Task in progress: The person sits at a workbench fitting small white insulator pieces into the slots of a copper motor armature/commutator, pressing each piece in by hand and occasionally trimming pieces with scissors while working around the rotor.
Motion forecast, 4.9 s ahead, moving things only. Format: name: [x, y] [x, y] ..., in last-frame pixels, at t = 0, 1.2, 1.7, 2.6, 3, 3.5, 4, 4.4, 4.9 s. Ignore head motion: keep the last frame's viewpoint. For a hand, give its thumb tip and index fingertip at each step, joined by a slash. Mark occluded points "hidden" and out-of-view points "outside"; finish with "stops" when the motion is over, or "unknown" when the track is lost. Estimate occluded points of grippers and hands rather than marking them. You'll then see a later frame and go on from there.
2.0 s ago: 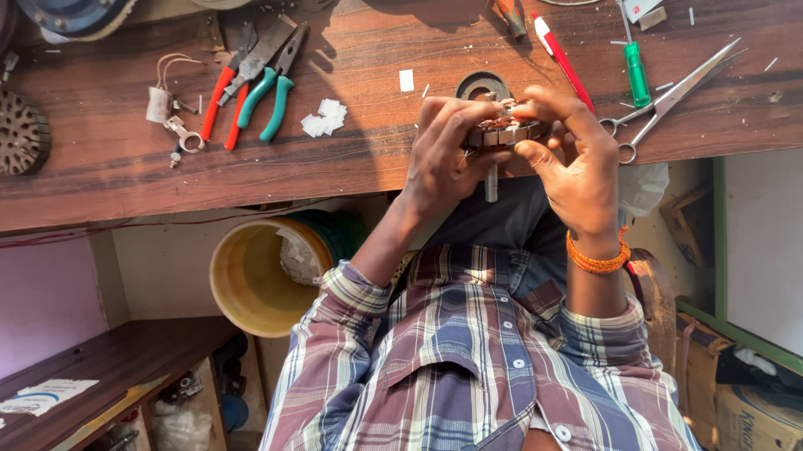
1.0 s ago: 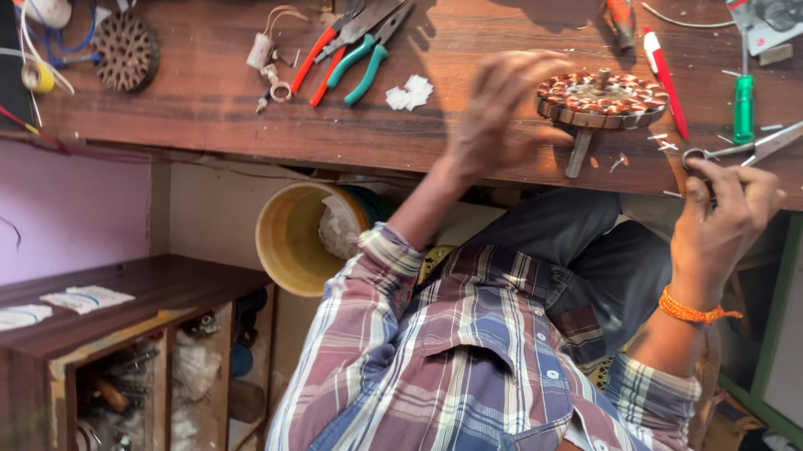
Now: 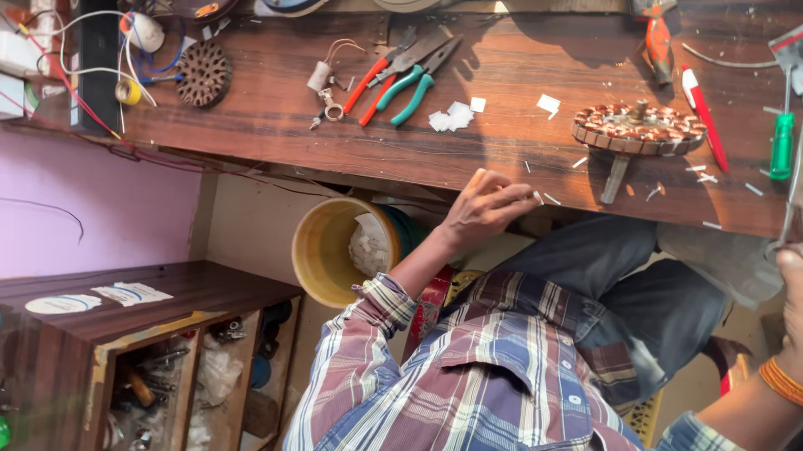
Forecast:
long steel scissors: [792, 207] [539, 262] [540, 263] [555, 269] [555, 263] [560, 266] [754, 262] outside outside
small white insulator piece: [537, 197] [532, 225] [529, 225] [550, 229] [552, 230] [558, 229] [564, 232] [571, 266] [589, 268]
left hand: [519, 208]/[539, 195] [526, 220]/[529, 216] [525, 218]/[528, 214] [542, 224]/[548, 220] [545, 224]/[549, 223] [550, 221]/[553, 222] [551, 228]/[554, 231] [566, 261]/[564, 258] [580, 266]/[579, 257]
right hand: [776, 249]/[771, 249] [528, 337]/[516, 299] [540, 327]/[526, 305] [537, 350]/[524, 299] [533, 343]/[523, 301] [541, 342]/[535, 304] [712, 322]/[705, 293] outside/[801, 215] [590, 272]/[602, 264]

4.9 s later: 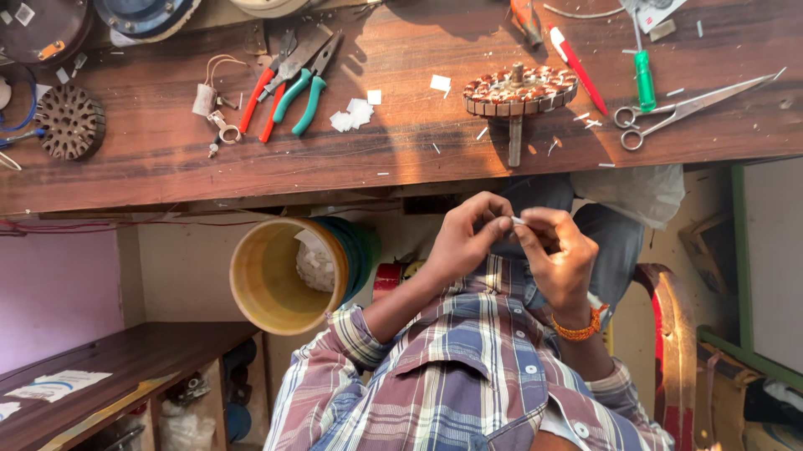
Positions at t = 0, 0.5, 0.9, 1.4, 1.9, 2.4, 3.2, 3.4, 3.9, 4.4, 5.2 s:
small white insulator piece: [518, 222] [536, 231] [519, 230] [541, 226] [519, 221] [527, 230] [528, 232] [515, 233] [500, 242] [556, 218] [553, 99]
left hand: [510, 222]/[507, 214] [530, 232]/[532, 227] [515, 224]/[510, 225] [534, 233]/[534, 221] [511, 226]/[513, 214] [521, 235]/[523, 228] [522, 236]/[521, 224] [515, 254]/[517, 228] [497, 253]/[489, 246] [510, 143]/[529, 106] [517, 114]/[525, 42]
right hand: [520, 226]/[528, 215] [535, 238]/[546, 233] [525, 222]/[534, 219] [545, 234]/[550, 218] [527, 218]/[532, 214] [520, 234]/[539, 232] [523, 237]/[539, 227] [528, 233]/[527, 230] [510, 247]/[506, 248] [562, 220]/[562, 221] [554, 92]/[570, 98]

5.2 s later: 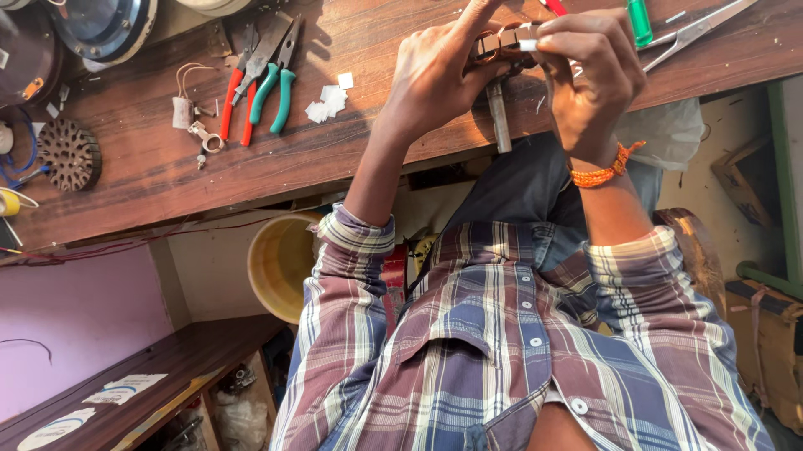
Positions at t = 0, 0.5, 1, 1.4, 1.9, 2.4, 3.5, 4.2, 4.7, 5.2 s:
copper-wound motor armature with shaft: [504, 43] [482, 23] [478, 20] [462, 22] [484, 9] [489, 22] [488, 46] [493, 51] [483, 38] [501, 5]
green-handled screwdriver: [639, 21] [639, 21] [639, 21] [639, 21] [639, 21] [639, 21] [639, 21] [639, 21] [639, 21] outside
small white insulator piece: [528, 45] [502, 30] [494, 23] [491, 20] [502, 25] [499, 31] [510, 66] [517, 65] hidden hidden
left hand: [500, 66]/outside [500, 51]/[494, 2] [494, 40]/outside [486, 30]/outside [500, 39]/outside [508, 48]/[502, 2] [515, 75]/[488, 32] [530, 78]/[498, 56] [497, 61]/[483, 20] [510, 57]/[502, 22]
right hand: [529, 37]/[547, 41] [519, 33]/[510, 19] [508, 31]/[505, 19] [507, 21]/[509, 7] [523, 28]/[519, 18] [521, 49]/[492, 32] [516, 73]/[518, 28] [507, 76]/[523, 45] outside outside

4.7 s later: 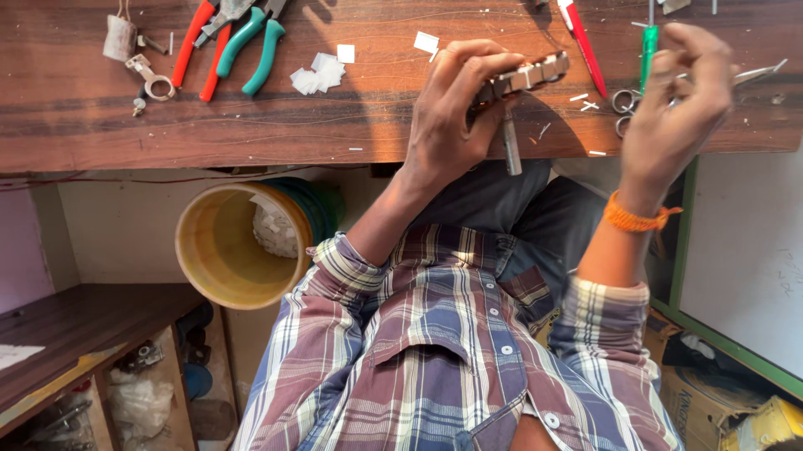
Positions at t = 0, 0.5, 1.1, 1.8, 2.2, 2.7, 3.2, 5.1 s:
copper-wound motor armature with shaft: [517, 79] [537, 47] [522, 75] [459, 76] [448, 87] [464, 86] [477, 76] [500, 71]
green-handled screwdriver: [649, 55] [656, 41] [725, 59] [528, 169] [493, 179] [555, 161] [517, 148] hidden
left hand: [512, 98]/[513, 55] [522, 93]/[528, 60] [518, 133]/[540, 80] [464, 135]/[481, 34] [467, 144]/[448, 40] [465, 134]/[487, 44] [476, 128]/[502, 31] [472, 84]/[508, 47]
right hand: [650, 50]/[670, 24] [647, 47]/[667, 16] [742, 49]/[760, 21] [511, 148]/[520, 126] [466, 160]/[478, 132] [514, 142]/[523, 108] [498, 143]/[513, 93] unknown

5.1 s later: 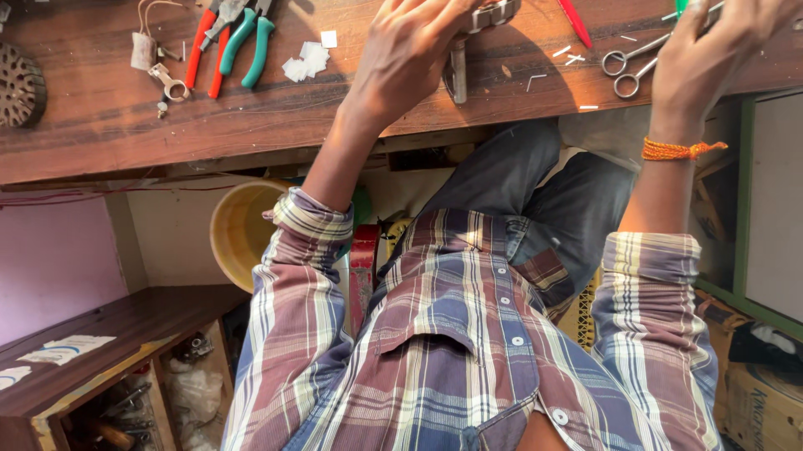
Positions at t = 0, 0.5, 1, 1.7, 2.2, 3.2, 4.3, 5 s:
copper-wound motor armature with shaft: [474, 13] [469, 1] [462, 1] [471, 21] [430, 8] stops
long steel scissors: [684, 34] [684, 34] [684, 34] [684, 34] [677, 29] [629, 158] [463, 213] [483, 206]
small white insulator piece: [329, 39] [329, 39] [329, 39] [329, 39] [329, 39] [413, 126] [443, 174] [451, 164]
left hand: [451, 35]/outside [454, 34]/outside [447, 32]/outside [441, 42]/[467, 4] [356, 18]/[336, 28] [414, 129]/[412, 114] [442, 167]/[443, 163] [450, 164]/[446, 161]

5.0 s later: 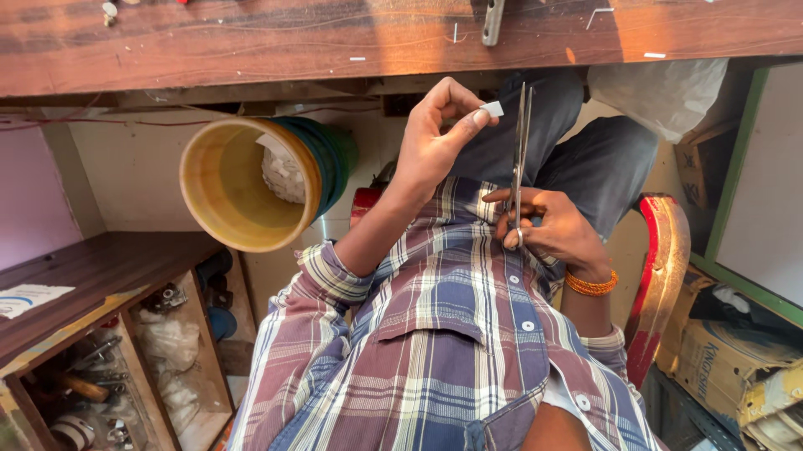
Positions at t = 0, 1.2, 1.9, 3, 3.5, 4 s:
long steel scissors: [519, 163] [539, 162] outside stops
small white insulator piece: [492, 110] [487, 95] [501, 125] [524, 95] [520, 71] [531, 68]
left hand: [486, 111]/[481, 107] [482, 89]/[483, 89] [495, 120]/[492, 116] [507, 102]/[506, 97] [509, 77]/[511, 65] [521, 76]/[522, 67]
right hand: [504, 245]/[487, 201] [555, 225]/[540, 201] [610, 76]/[611, 53] [523, 99]/[528, 86] [513, 83]/[523, 69] [530, 79]/[538, 77]

